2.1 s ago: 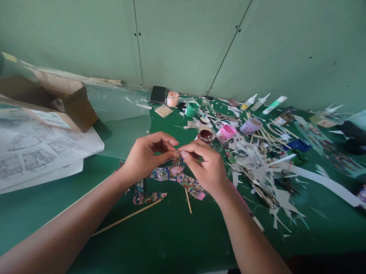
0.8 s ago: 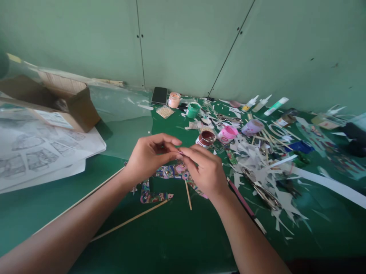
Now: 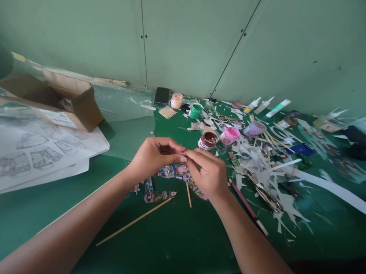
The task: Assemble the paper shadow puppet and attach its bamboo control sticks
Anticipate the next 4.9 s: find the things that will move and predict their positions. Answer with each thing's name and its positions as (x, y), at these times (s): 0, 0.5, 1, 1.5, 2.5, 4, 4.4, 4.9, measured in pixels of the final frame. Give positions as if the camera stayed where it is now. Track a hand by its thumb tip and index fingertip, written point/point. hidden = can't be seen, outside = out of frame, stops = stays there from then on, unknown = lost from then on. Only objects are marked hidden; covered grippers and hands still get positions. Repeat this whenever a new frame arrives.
colorful paper shadow puppet: (180, 170) (179, 169) (178, 168) (178, 171) (175, 177) (171, 180) (174, 180) (177, 178)
bamboo stick: (134, 221) (134, 221) (134, 221) (134, 221) (131, 225) (124, 231) (127, 232) (137, 236)
bamboo stick: (189, 195) (189, 193) (188, 192) (187, 195) (183, 206) hidden (182, 211) (181, 203)
right hand: (188, 155)/(177, 152) (190, 154)/(178, 148) (189, 154)/(179, 152) (186, 155)/(177, 155) (188, 152)/(187, 162) (186, 153)/(182, 162) (190, 152)/(183, 158) (191, 153)/(185, 157)

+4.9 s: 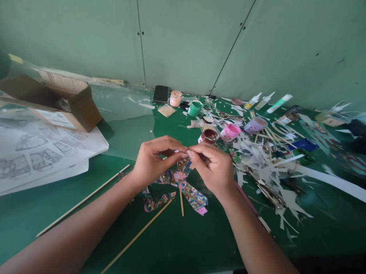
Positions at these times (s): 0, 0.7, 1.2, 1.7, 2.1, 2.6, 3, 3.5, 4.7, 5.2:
colorful paper shadow puppet: (177, 177) (172, 178) (172, 177) (173, 175) (162, 168) (159, 160) (161, 158) (163, 174) (193, 178) (176, 161)
bamboo stick: (83, 200) (83, 200) (83, 200) (83, 200) hidden hidden hidden hidden (109, 242) (123, 230)
bamboo stick: (137, 236) (136, 237) (135, 236) (136, 236) (134, 236) (132, 233) (132, 238) (128, 252) (187, 259) (177, 225)
bamboo stick: (181, 202) (181, 203) (183, 204) (178, 186) (175, 176) (180, 189) (179, 192) (172, 160) (189, 169) (184, 160)
bamboo stick: hidden hidden hidden hidden hidden (194, 150) (199, 150) hidden (208, 227) (202, 173)
left hand: (190, 156)/(188, 154) (184, 154)/(184, 156) (188, 152)/(184, 153) (187, 157)/(186, 143) (169, 157)/(172, 150) (161, 148)/(167, 148) (161, 142)/(167, 143) (155, 162)/(162, 152) (138, 216)/(140, 214) (150, 210)/(150, 202)
right hand: (190, 151)/(184, 156) (188, 152)/(181, 157) (189, 150)/(182, 155) (194, 146)/(188, 149) (191, 150)/(188, 152) (191, 150)/(188, 155) (194, 150)/(189, 154) (181, 171)/(196, 181) (201, 203)/(206, 225) (173, 183)/(177, 173)

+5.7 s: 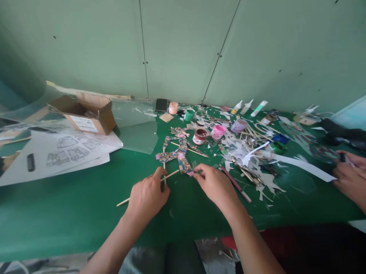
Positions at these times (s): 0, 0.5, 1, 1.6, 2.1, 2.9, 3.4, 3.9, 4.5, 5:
colorful paper shadow puppet: (181, 153) (177, 156) (172, 156) (173, 158) (174, 158) stops
bamboo stick: (149, 187) (162, 154) (151, 157) (150, 159) (153, 156) (167, 211) (165, 209) stops
bamboo stick: (165, 169) (155, 187) (158, 173) stops
bamboo stick: (178, 145) (182, 151) (185, 157) (182, 167) (194, 171) stops
pink craft knife: (237, 185) (237, 185) (237, 185) (237, 185) (233, 176) (209, 209) (200, 216) (199, 216) (196, 219) (191, 205)
left hand: (162, 185)/(165, 176) (175, 152)/(173, 147) (166, 156)/(162, 156) (166, 156)/(163, 156) (170, 151)/(167, 152) (182, 204)/(186, 202) (184, 201)/(186, 201) stops
right hand: (196, 175)/(194, 174) (189, 158)/(189, 152) (196, 156)/(190, 158) (189, 162)/(182, 166) (227, 172)/(229, 172) (211, 216)/(204, 203) (202, 221)/(195, 205) (201, 222)/(195, 205) (201, 222)/(194, 207) (200, 226)/(193, 206)

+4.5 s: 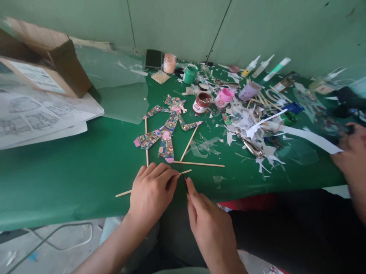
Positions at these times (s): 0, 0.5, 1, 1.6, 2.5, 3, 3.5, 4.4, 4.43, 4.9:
pink craft knife: (188, 190) (184, 178) (183, 177) hidden hidden hidden hidden (186, 184) (186, 183) (196, 174)
left hand: (177, 173)/(177, 177) (177, 174)/(177, 177) (176, 175)/(177, 178) (177, 175)/(177, 177) (175, 175)/(176, 178) (174, 175)/(175, 179) (174, 180)/(174, 182) (170, 176)/(168, 180) (170, 176)/(168, 179) (180, 169)/(176, 166)
right hand: (193, 195)/(186, 180) (192, 197)/(185, 179) (193, 201)/(185, 180) (197, 204)/(185, 180) (197, 208)/(184, 181) (195, 206)/(183, 181) (196, 212)/(183, 183) (187, 192)/(180, 177) (187, 191)/(180, 176) (200, 191)/(191, 168)

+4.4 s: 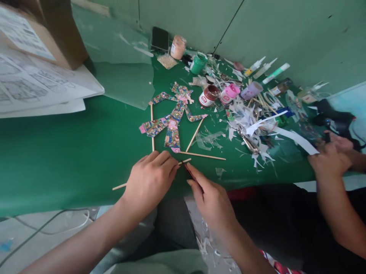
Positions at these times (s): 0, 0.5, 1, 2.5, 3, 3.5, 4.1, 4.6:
bamboo stick: (152, 174) (167, 168) (183, 207) hidden hidden (183, 264) (159, 174) (162, 171)
pink craft knife: (190, 173) (204, 161) hidden outside outside (265, 189) (230, 152) (202, 177)
left hand: (176, 164)/(173, 168) (193, 156)/(186, 154) (228, 204)/(209, 184) unknown
right hand: (192, 180)/(184, 166) (210, 179)/(202, 157) (234, 143)/(230, 136) outside unknown

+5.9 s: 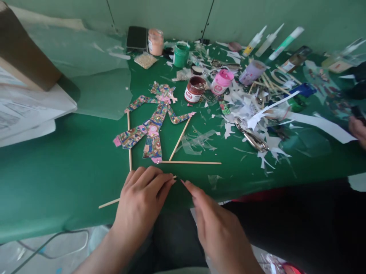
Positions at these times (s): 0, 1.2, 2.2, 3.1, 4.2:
bamboo stick: (138, 192) (60, 157) (82, 154) (84, 156) (85, 156)
bamboo stick: (190, 162) (190, 162) (195, 161) (204, 168) (204, 168)
pink craft knife: (186, 187) hidden (222, 153) stops
left hand: (171, 179)/(172, 179) (99, 142)/(92, 161) (119, 151)/(130, 148) (116, 152)/(127, 149) (117, 152)/(127, 153)
right hand: (202, 204)/(185, 182) (198, 144)/(198, 149) (187, 158)/(188, 161) (183, 75)/(179, 78) (177, 79)/(176, 81)

